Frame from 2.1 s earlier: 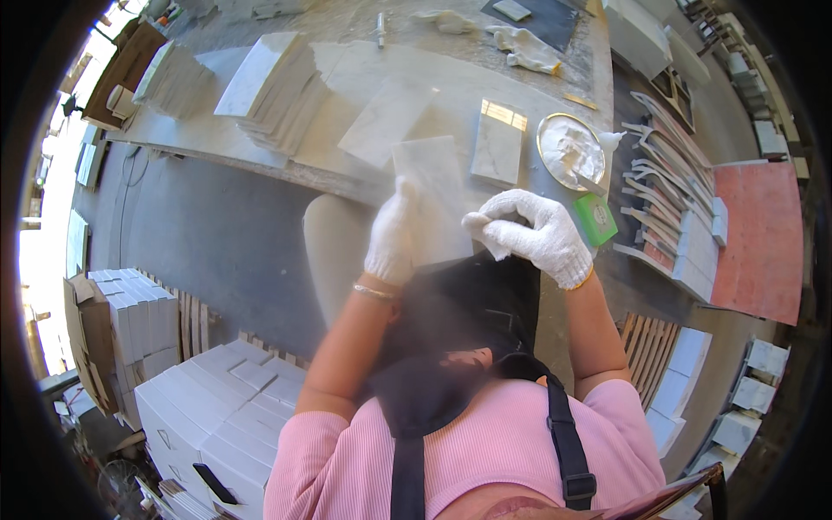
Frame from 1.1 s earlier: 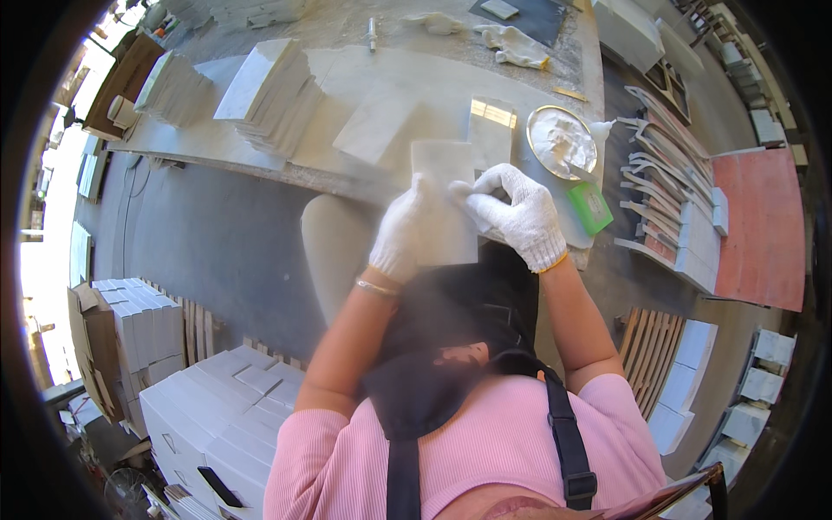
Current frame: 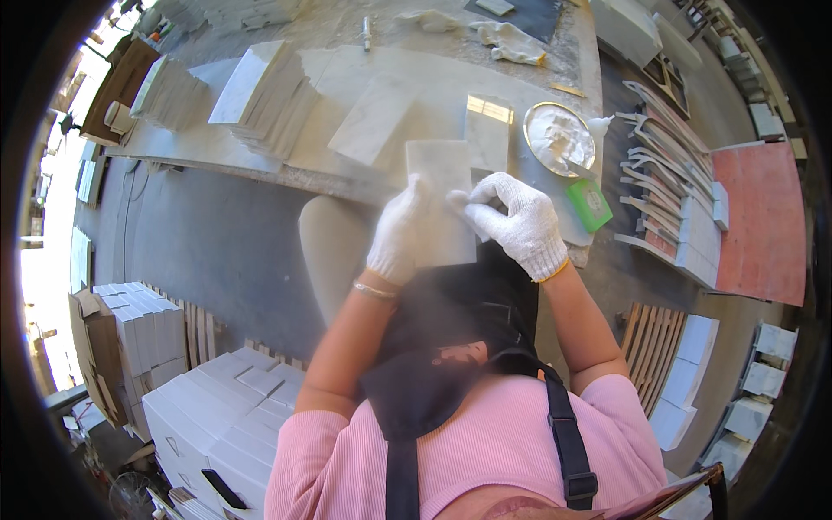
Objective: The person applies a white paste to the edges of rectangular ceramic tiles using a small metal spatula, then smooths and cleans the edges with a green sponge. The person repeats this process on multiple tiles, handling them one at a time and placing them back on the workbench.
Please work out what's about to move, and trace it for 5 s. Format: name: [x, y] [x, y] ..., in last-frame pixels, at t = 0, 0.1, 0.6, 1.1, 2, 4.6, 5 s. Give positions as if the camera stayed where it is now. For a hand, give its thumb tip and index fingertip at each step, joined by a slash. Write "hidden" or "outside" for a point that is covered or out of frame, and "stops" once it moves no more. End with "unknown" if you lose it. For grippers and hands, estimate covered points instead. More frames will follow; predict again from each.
white rectangular marble tile: [441, 204] [440, 204] [435, 205] [432, 206] [446, 201] [510, 181] [509, 180]
small grey sanding pad: [456, 199] [455, 199] [449, 226] [460, 114] [442, 119] stops
left hand: [409, 179]/[439, 188] [409, 181]/[439, 190] [402, 182]/[431, 187] [392, 180]/[428, 181] [416, 184]/[445, 188] [516, 167]/[510, 165] [512, 164]/[510, 162]
right hand: [474, 213]/[478, 208] [472, 215]/[476, 210] [468, 229]/[472, 220] [464, 118]/[475, 120] [463, 236]/[476, 203] [573, 169]/[573, 166] [589, 168]/[587, 163]

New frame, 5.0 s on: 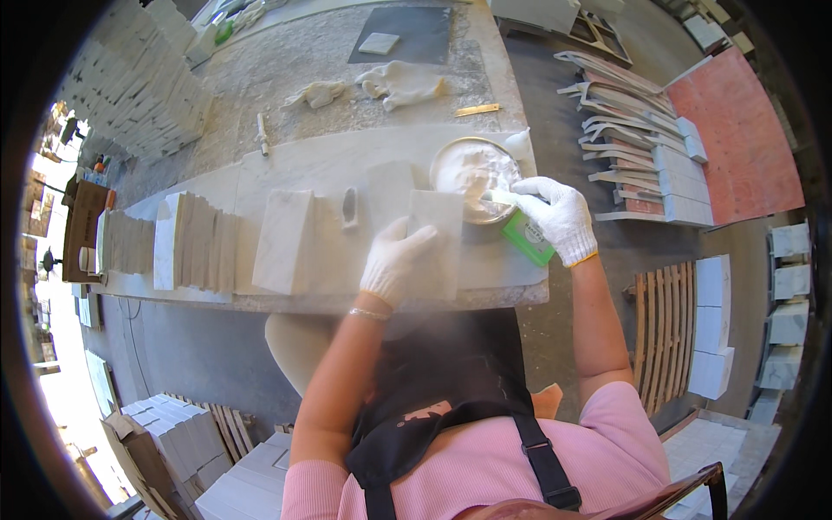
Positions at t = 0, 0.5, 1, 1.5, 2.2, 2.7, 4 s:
small metal spatula: [501, 198] [496, 196] [483, 198] [479, 201] [480, 202] [479, 201] [512, 199]
small white glue bottle: [517, 143] [517, 143] [517, 143] [517, 143] [517, 143] [517, 143] [542, 144]
right hand: [518, 199]/[516, 191] [514, 199]/[509, 188] [502, 205]/[499, 192] [501, 205]/[498, 195] [501, 206]/[497, 197] [502, 205]/[496, 195] [535, 156]/[537, 139]

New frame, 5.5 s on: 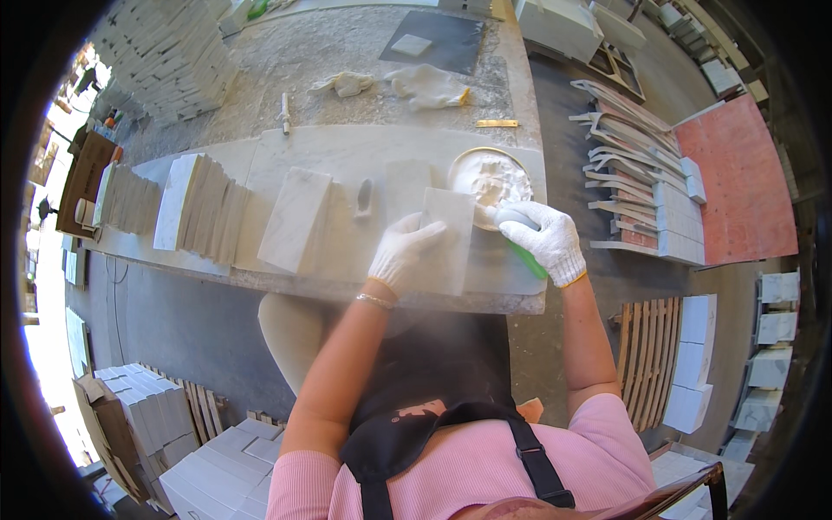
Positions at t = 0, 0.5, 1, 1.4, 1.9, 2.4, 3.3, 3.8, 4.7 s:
white rectangular marble tile: [446, 242] [446, 242] [447, 242] [442, 242] [443, 242] [444, 225] [446, 218] [441, 327] [442, 326]
small metal spatula: [521, 211] [521, 211] [521, 211] [521, 211] [521, 211] [514, 200] [521, 199] [495, 274] [466, 278]
small white glue bottle: [512, 216] [512, 216] [533, 197] [545, 156] [535, 160] stops
left hand: [442, 223]/[446, 218] [441, 225]/[445, 218] [441, 224]/[445, 219] [437, 226]/[441, 220] [438, 226]/[442, 223] [445, 210]/[442, 207] [451, 214]/[441, 196] [437, 311]/[442, 304] [439, 311]/[443, 304]
right hand: [505, 226]/[505, 213] [505, 224]/[505, 213] [535, 202]/[535, 186] [545, 158]/[547, 155] [541, 187]/[546, 180] [520, 200]/[521, 194] [539, 213]/[539, 198] [512, 287]/[512, 278] [481, 292]/[479, 278]

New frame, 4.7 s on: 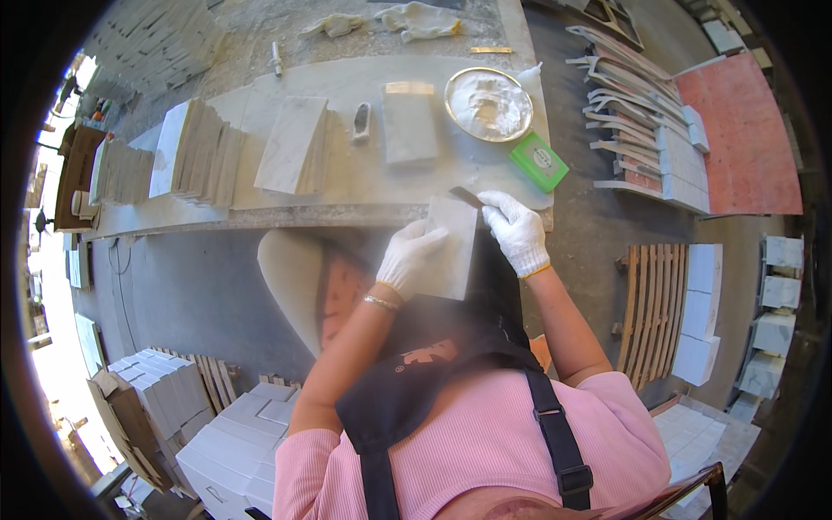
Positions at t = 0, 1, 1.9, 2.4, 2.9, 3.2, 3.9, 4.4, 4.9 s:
small metal spatula: [469, 199] [464, 204] [494, 200] [546, 185] [474, 188] [459, 218] [471, 187] [467, 193] [468, 182]
right hand: [486, 212]/[483, 199] [483, 214]/[480, 201] [506, 220]/[500, 206] [544, 198]/[536, 192] [494, 201]/[489, 186] [480, 229]/[473, 211] [494, 198]/[487, 184] [485, 210]/[478, 195] [491, 194]/[484, 179]

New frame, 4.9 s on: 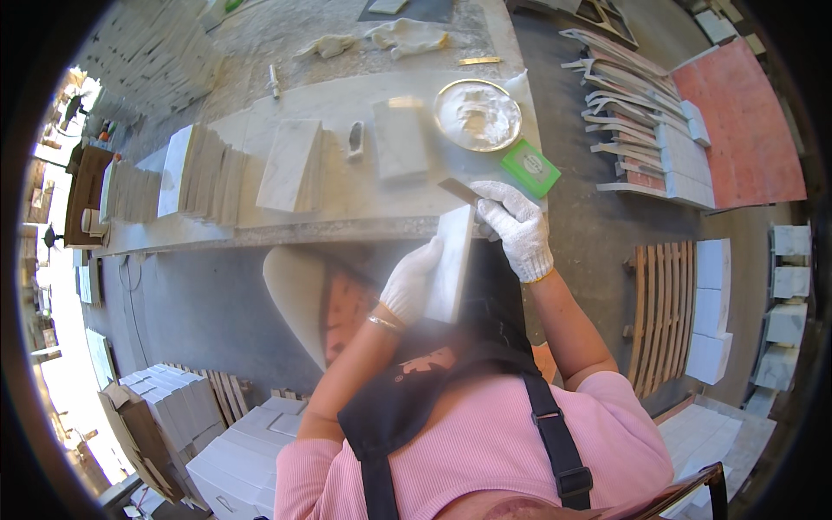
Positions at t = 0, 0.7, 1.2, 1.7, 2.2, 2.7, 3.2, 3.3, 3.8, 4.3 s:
white rectangular marble tile: [450, 264] [451, 264] [447, 266] [436, 251] [430, 245] [437, 253] stops
small metal spatula: [462, 192] [463, 193] [453, 206] [486, 201] [490, 207] [467, 212] [465, 208] [468, 206] [505, 131] [510, 140]
left hand: [435, 238]/[456, 240] [435, 236]/[455, 243] [432, 239]/[450, 241] [418, 228]/[429, 231] [424, 234]/[416, 224] [427, 234]/[431, 229] stops
right hand: [482, 203]/[475, 189] [483, 211]/[475, 199] [472, 219]/[464, 205] [505, 215]/[502, 196] [514, 221]/[513, 191] [492, 225]/[489, 208] [490, 222]/[482, 210] [495, 216]/[487, 205] [514, 133]/[520, 127] [524, 184]/[543, 145]

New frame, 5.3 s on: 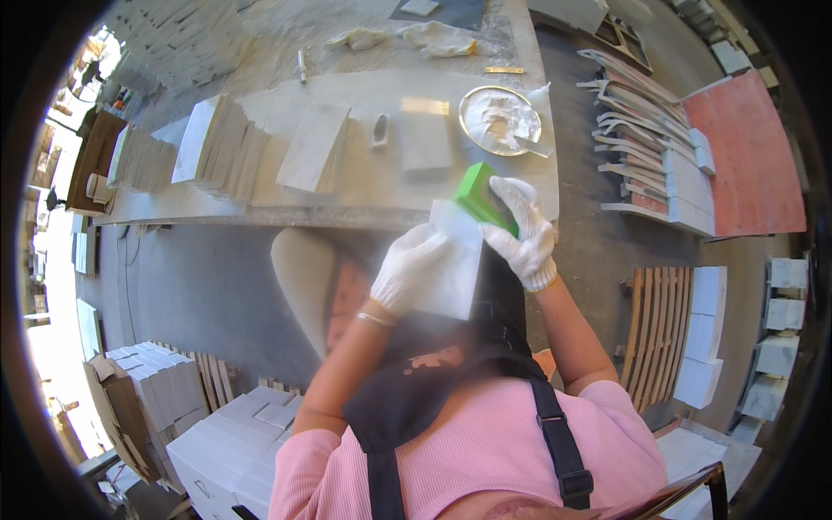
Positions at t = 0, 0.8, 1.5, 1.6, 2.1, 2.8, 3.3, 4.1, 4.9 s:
white rectangular marble tile: [451, 259] [446, 259] [438, 256] [447, 259] [436, 246] [438, 252] [438, 249] [454, 259] [445, 251]
green sponge block: [486, 201] [490, 206] [476, 224] [489, 201] [458, 269] [524, 191] [524, 187] [533, 182] [521, 185]
left hand: [442, 235]/[448, 230] [433, 235]/[442, 226] [431, 235]/[438, 223] [435, 236]/[442, 227] [426, 227]/[433, 219] [428, 229]/[435, 220] [433, 230]/[437, 220] [452, 253]/[448, 227] [439, 236]/[443, 221]
right hand: [486, 230]/[497, 181] [483, 248]/[494, 198] [475, 261]/[481, 211] [480, 245]/[490, 195] [468, 284]/[463, 241] [518, 218]/[532, 176] [515, 211]/[533, 172] [482, 195]/[475, 173] [520, 212]/[529, 179]

